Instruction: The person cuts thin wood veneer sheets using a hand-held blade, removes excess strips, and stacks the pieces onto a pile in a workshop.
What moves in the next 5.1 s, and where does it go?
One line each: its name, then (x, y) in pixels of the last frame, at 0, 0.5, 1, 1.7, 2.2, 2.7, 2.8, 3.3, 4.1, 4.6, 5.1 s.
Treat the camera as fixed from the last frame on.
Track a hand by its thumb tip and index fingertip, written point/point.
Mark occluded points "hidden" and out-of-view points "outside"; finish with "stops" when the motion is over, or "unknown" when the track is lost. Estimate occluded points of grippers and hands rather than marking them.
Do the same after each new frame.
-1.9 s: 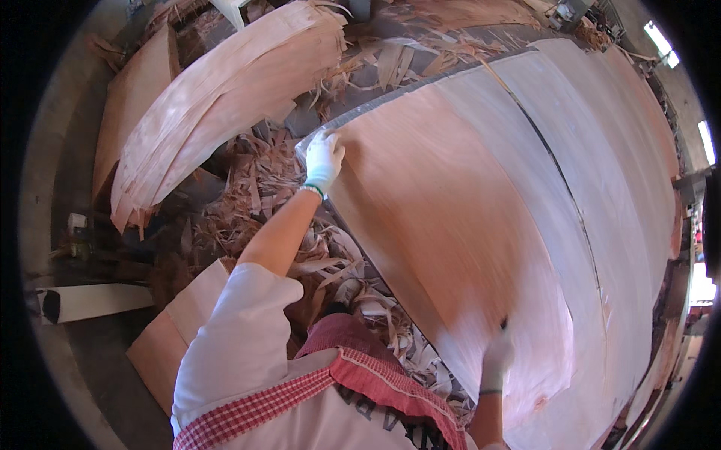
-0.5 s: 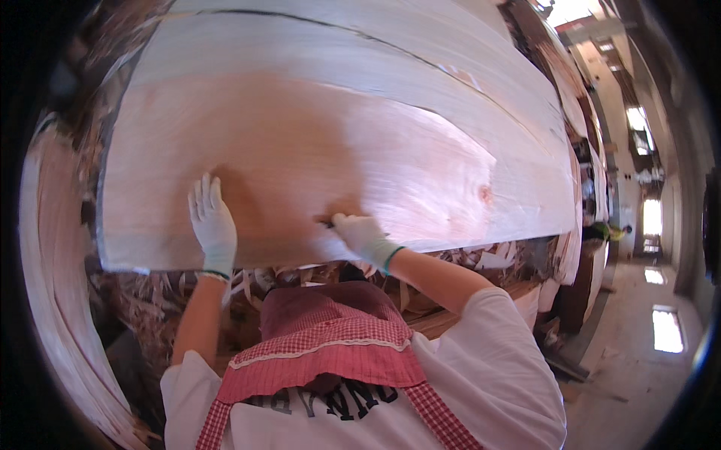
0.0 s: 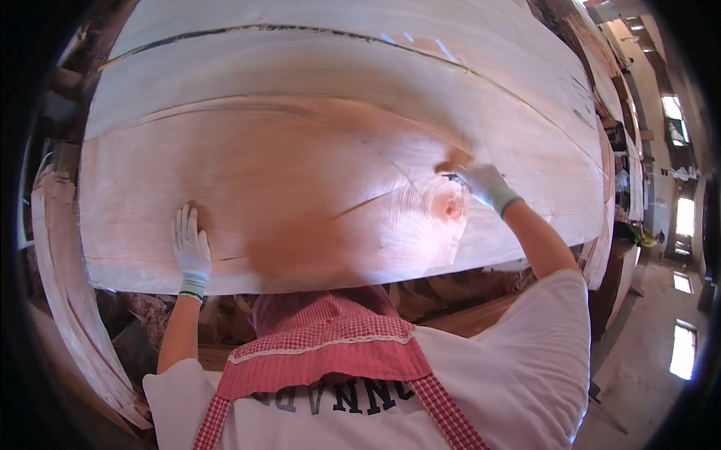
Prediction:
black hand-held blade: (455, 178) (491, 166) (617, 284) (601, 215) (454, 202) (423, 217) (424, 219) (428, 220) (431, 191) (430, 188) (438, 196)
forked veneer offcut with a knot: (437, 186) (441, 183) (526, 237) (519, 225) (330, 17) (288, 20) stops
left hand: (203, 232)/(194, 209) (206, 231)/(195, 208) (215, 229)/(202, 203) (306, 247)/(305, 243) (256, 41)/(249, 36) (368, 202)/(372, 194) (383, 213)/(391, 219) (387, 205)/(389, 213) (376, 203)/(381, 196) (394, 203)/(403, 192) (392, 206)/(402, 193)
right hand: (459, 176)/(461, 172) (479, 178)/(484, 170) (589, 284)/(594, 272) (586, 211)/(582, 203) (447, 206)/(453, 197) (406, 215)/(407, 218) (407, 216)/(408, 217) (423, 210)/(415, 201) (418, 188)/(416, 194) (417, 186)/(415, 192) (435, 185)/(425, 191)

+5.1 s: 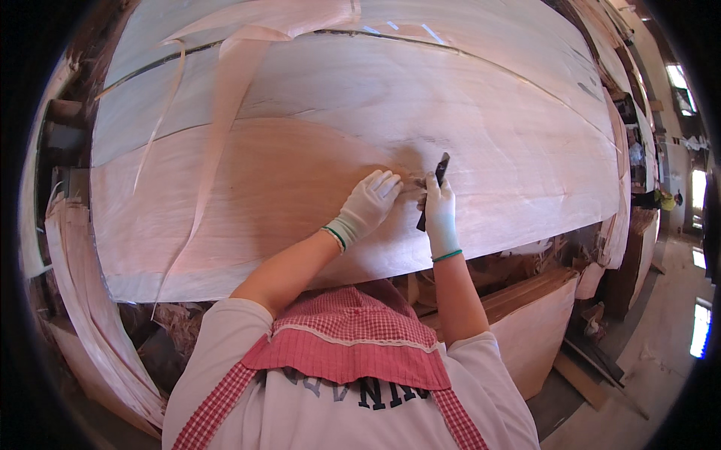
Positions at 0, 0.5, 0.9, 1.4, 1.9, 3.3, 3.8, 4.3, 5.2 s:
black hand-held blade: (436, 183) (433, 177) (452, 168) (428, 148) (373, 39) outside outside (457, 19) (277, 107)
forked veneer offcut with a knot: (270, 25) (270, 25) (270, 25) (270, 25) (270, 25) outside (428, 36) (369, 65) (337, 87)
left hand: (390, 198)/(399, 185) (391, 197)/(398, 183) (391, 197)/(396, 185) (399, 179)/(397, 177) (349, 191)/(348, 190) (224, 107)/(212, 94) (231, 102)/(223, 116) (212, 126)/(200, 134) (239, 108)/(234, 97)
right hand: (432, 173)/(423, 180) (425, 171)/(420, 179) (445, 156)/(437, 169) (425, 124)/(423, 141) (377, 34)/(377, 31) unknown

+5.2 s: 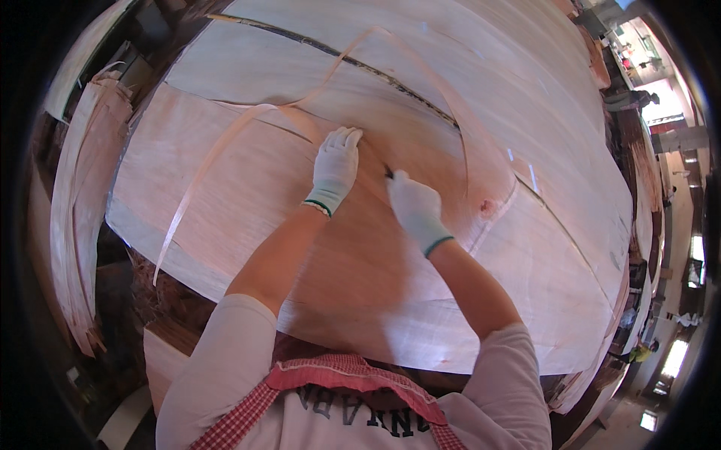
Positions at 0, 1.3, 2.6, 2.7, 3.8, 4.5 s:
black hand-held blade: (391, 174) (478, 246) (428, 169) (422, 169) (420, 172) (379, 141)
forked veneer offcut with a knot: (456, 197) (456, 197) (330, 223) (323, 219) (126, 166) (153, 164)
small oval veneer patch: hidden hidden (400, 162) (395, 162) (389, 163) (377, 153)
left hand: (357, 149)/(358, 135) (370, 158)/(362, 132) (373, 144)/(365, 138) (368, 139)/(360, 133) (152, 133)/(147, 117) (392, 182)/(385, 164)
right hand: (394, 182)/(404, 187) (476, 243)/(483, 237) (420, 177)/(428, 177) (412, 175)/(421, 174) (412, 180)/(422, 182) (381, 145)/(394, 145)

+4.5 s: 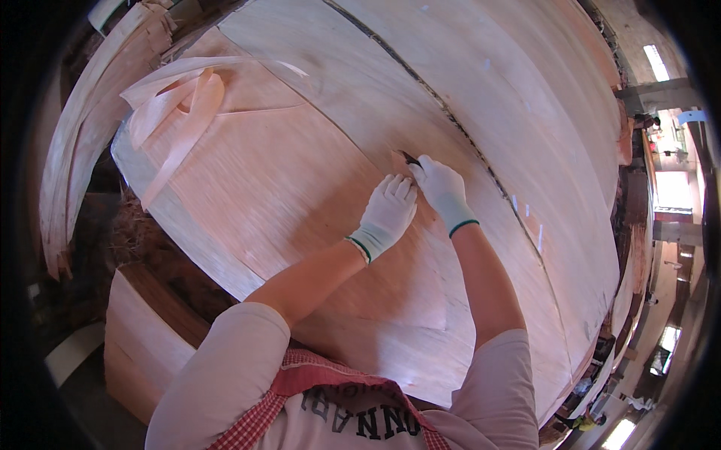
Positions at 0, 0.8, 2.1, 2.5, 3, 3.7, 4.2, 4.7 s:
black hand-held blade: (412, 161) (453, 203) (508, 202) (670, 160) (551, 275) (323, 394) (319, 431) (368, 416)
forked veneer offcut with a knot: (180, 107) (180, 107) (79, 203) hidden hidden hidden hidden hidden
small oval veneer patch: (406, 171) (406, 173) hidden (427, 201) stops
white tape strip: hidden hidden hidden hidden (624, 163) (465, 345) (399, 377) (369, 397)
left hand: (414, 204)/(413, 185) (412, 204)/(411, 191) (77, 254)/(80, 259) (85, 164)/(85, 159) (452, 126)/(462, 55) unknown
right hand: (415, 166)/(425, 169) (446, 205)/(446, 205) (507, 187)/(503, 196) unknown

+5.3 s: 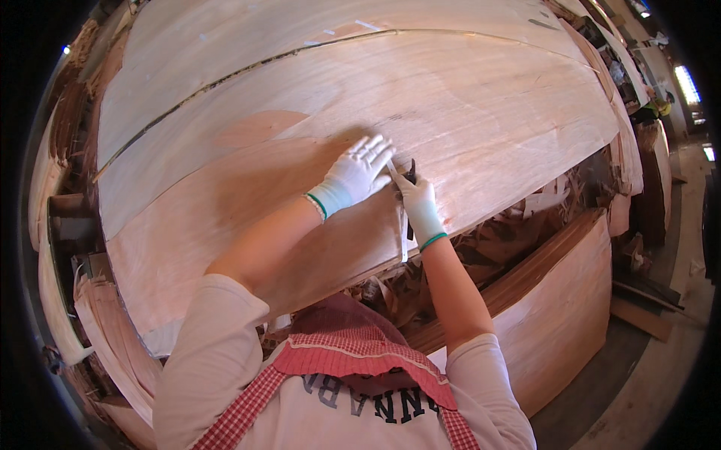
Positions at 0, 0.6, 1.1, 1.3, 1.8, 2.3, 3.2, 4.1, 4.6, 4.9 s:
black hand-held blade: (411, 180) (500, 324) (307, 361) (181, 289) (261, 192) (305, 153) (339, 108) (381, 208) (382, 309) (306, 310)
white tape strip: (401, 208) (444, 304) (250, 344) (116, 273) (231, 166) (299, 193) (338, 188) (328, 260) (343, 323) (293, 351)
left hand: (385, 175)/(388, 147) (320, 197)/(317, 186) (215, 321)/(213, 331) (84, 252)/(82, 244) (217, 134)/(210, 129) (262, 166)/(261, 145) (317, 127)/(322, 114) (344, 226)/(352, 201) (247, 311)/(246, 302) (201, 339)/(200, 336)
right hand: (396, 173)/(397, 180) (497, 311)/(494, 320) (274, 352)/(263, 337) (168, 306)/(173, 292) (246, 180)/(248, 184) (298, 155)/(309, 154) (330, 119)/(341, 121) (364, 211)/(369, 210) (369, 309)/(376, 307) (314, 357)/(317, 347)

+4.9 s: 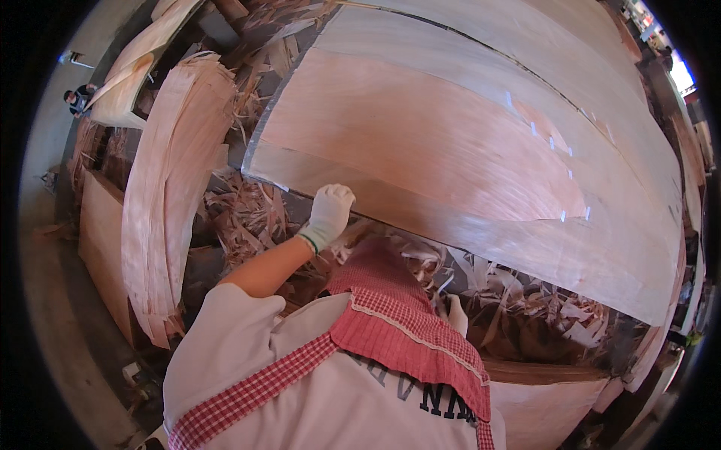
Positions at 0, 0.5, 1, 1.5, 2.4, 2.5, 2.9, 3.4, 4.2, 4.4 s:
black hand-held blade: (480, 262) (394, 183) (384, 219) (312, 241) (263, 210) (264, 211) (311, 192) (365, 210) (392, 82) (394, 90)
white tape strip: (445, 285) (372, 212) (355, 220) (302, 168) (295, 121) (297, 132) (304, 182) (362, 194) (402, 67) (401, 80)
left hand: (350, 204)/(351, 202) (359, 188)/(376, 171) (335, 172)/(345, 167) (301, 119)/(302, 119) (322, 82)/(326, 62) (301, 129)/(316, 105) (283, 157)/(297, 146) (307, 170)/(328, 163) (386, 75)/(406, 62) (384, 75)/(404, 73)
right hand: (440, 303)/(446, 297) (381, 180)/(388, 185) (371, 213)/(378, 215) (304, 232)/(312, 237) (260, 201)/(261, 207) (261, 201)/(264, 208) (302, 184)/(304, 191) (357, 204)/(360, 214) (398, 69)/(399, 75) (396, 80)/(395, 86)

